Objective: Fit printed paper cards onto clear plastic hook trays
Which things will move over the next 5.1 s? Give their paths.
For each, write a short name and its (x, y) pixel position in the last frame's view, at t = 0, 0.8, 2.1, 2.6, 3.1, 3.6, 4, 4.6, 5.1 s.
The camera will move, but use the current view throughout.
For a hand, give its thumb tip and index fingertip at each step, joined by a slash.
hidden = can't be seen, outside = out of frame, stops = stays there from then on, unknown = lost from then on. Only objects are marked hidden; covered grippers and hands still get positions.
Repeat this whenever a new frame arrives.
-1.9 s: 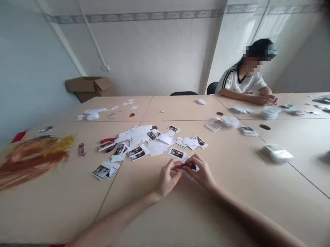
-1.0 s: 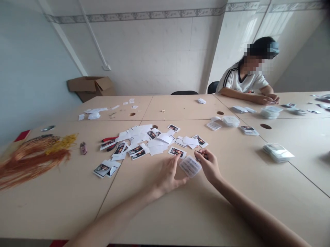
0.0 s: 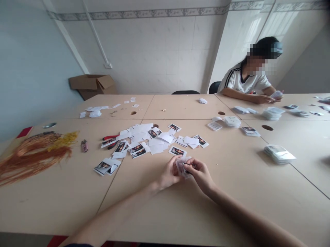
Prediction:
clear plastic hook tray: (183, 168) (190, 176) (188, 175) (186, 170) (190, 159) (189, 162) stops
printed paper card with dark picture: (189, 167) (194, 163) (192, 166) (190, 161) (199, 153) (194, 156) stops
left hand: (188, 179)/(184, 157) (190, 180)/(192, 162) (186, 166)/(188, 162) (183, 162)/(185, 157) (181, 150)/(187, 149) (186, 157)/(187, 151) stops
right hand: (186, 166)/(187, 167) (190, 161)/(190, 162) (189, 163)/(189, 166) (186, 158)/(188, 161) (194, 150)/(195, 152) (190, 154)/(190, 155) stops

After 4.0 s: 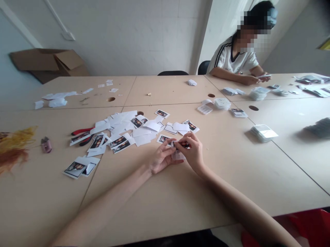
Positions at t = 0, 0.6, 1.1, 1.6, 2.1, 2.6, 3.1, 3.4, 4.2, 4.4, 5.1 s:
clear plastic hook tray: (178, 152) (177, 153) (176, 153) (177, 154) (177, 154) (177, 154) (177, 155) (177, 155) (175, 156) (174, 156) (174, 159)
printed paper card with dark picture: (183, 145) (183, 147) (182, 147) (182, 146) (182, 146) (181, 147) (181, 146) (181, 146) (178, 147) (177, 149) (174, 150)
left hand: (176, 148)/(176, 141) (175, 148)/(176, 142) (176, 148)/(176, 142) (175, 148)/(176, 143) (176, 149)/(177, 143) (176, 148)/(177, 143) (176, 148)/(177, 143) (177, 150)/(177, 142) (173, 147)/(176, 142) (173, 147)/(175, 143) (170, 145)/(172, 145)
right hand: (179, 143)/(179, 145) (178, 143)/(178, 146) (177, 144)/(179, 146) (177, 143)/(178, 146) (177, 144)/(178, 146) (177, 144)/(178, 146) (177, 144)/(178, 146) (178, 144)/(177, 146) (177, 145)/(175, 147) (177, 147)/(174, 148) (176, 148)/(172, 149)

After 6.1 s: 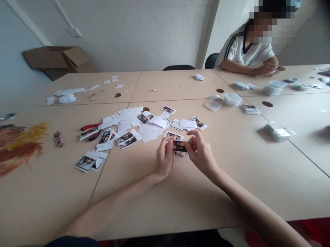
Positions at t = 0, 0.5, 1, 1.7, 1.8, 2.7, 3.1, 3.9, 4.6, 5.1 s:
clear plastic hook tray: (180, 154) (180, 153) (179, 153) (180, 153) (180, 153) (180, 153) (180, 153) (180, 153) (181, 153) (183, 145)
printed paper card with dark picture: (179, 146) (179, 146) (179, 145) (179, 145) (179, 145) (179, 145) (179, 146) (179, 146) (179, 145) (177, 140)
right hand: (187, 144)/(186, 136) (187, 144)/(184, 139) (186, 143)/(184, 139) (186, 143)/(184, 139) (186, 142)/(185, 139) (186, 142)/(185, 139) (187, 143)/(188, 138) (184, 140)/(187, 142) (185, 139)/(183, 145) (181, 146)/(183, 139)

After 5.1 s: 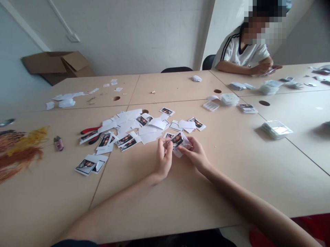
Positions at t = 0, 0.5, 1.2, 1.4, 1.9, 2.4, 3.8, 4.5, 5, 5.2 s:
clear plastic hook tray: (182, 145) (184, 140) (183, 141) (184, 141) (184, 140) (184, 141) (183, 140) (180, 139) stops
left hand: (172, 143)/(171, 141) (178, 144)/(170, 135) (180, 146)/(174, 137) (180, 146)/(174, 138) (180, 146)/(175, 140) (178, 144)/(175, 143) (182, 146)/(176, 141) (182, 146)/(173, 133) (184, 148)/(173, 137) (183, 147)/(174, 138)
right hand: (180, 147)/(183, 140) (181, 144)/(182, 136) (182, 146)/(182, 134) (182, 146)/(182, 132) (182, 149)/(182, 137) (180, 149)/(182, 137) (182, 148)/(181, 134) (183, 144)/(183, 137) (183, 146)/(184, 133) (183, 149)/(182, 132)

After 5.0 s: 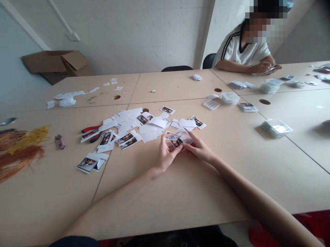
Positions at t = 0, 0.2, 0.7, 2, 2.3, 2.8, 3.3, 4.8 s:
printed paper card with dark picture: (177, 143) (178, 145) (179, 146) (185, 146) stops
left hand: (184, 146)/(174, 135) (183, 146)/(174, 136) (181, 145)/(171, 137) (182, 144)/(181, 139) (180, 143)/(181, 139) (176, 140)/(180, 138) (178, 142)/(179, 139) (178, 142)/(180, 139)
right hand: (183, 144)/(184, 131) (183, 147)/(182, 131) (183, 145)/(184, 132) (188, 141)/(185, 132) (188, 141)/(185, 131) (189, 138)/(185, 130) (188, 138)/(184, 131) (187, 142)/(184, 131)

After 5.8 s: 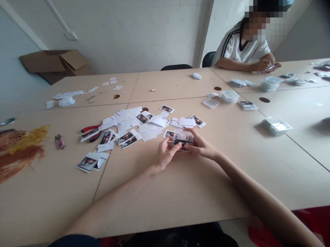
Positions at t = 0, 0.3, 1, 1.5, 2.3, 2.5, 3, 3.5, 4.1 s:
clear plastic hook tray: (183, 139) (183, 139) (179, 136) (179, 135) (179, 135) (183, 135) (185, 154) (184, 151) (182, 150)
printed paper card with dark picture: (183, 145) (183, 146) (186, 142) (186, 139) (187, 135) (189, 133) (185, 146) (182, 143) (181, 142)
left hand: (181, 143)/(179, 143) (180, 142)/(180, 143) (182, 143)/(184, 140) (181, 143)/(184, 142) (184, 144)/(186, 138) (186, 149)/(188, 141) (180, 143)/(181, 146) (179, 141)/(180, 145) (175, 139)/(179, 143)
right hand: (186, 147)/(183, 131) (186, 148)/(182, 132) (190, 136)/(190, 127) (186, 137)/(186, 137) (185, 140)/(182, 137) (192, 132)/(188, 134) (184, 143)/(186, 143) (184, 139)/(185, 143) (183, 142)/(178, 142)

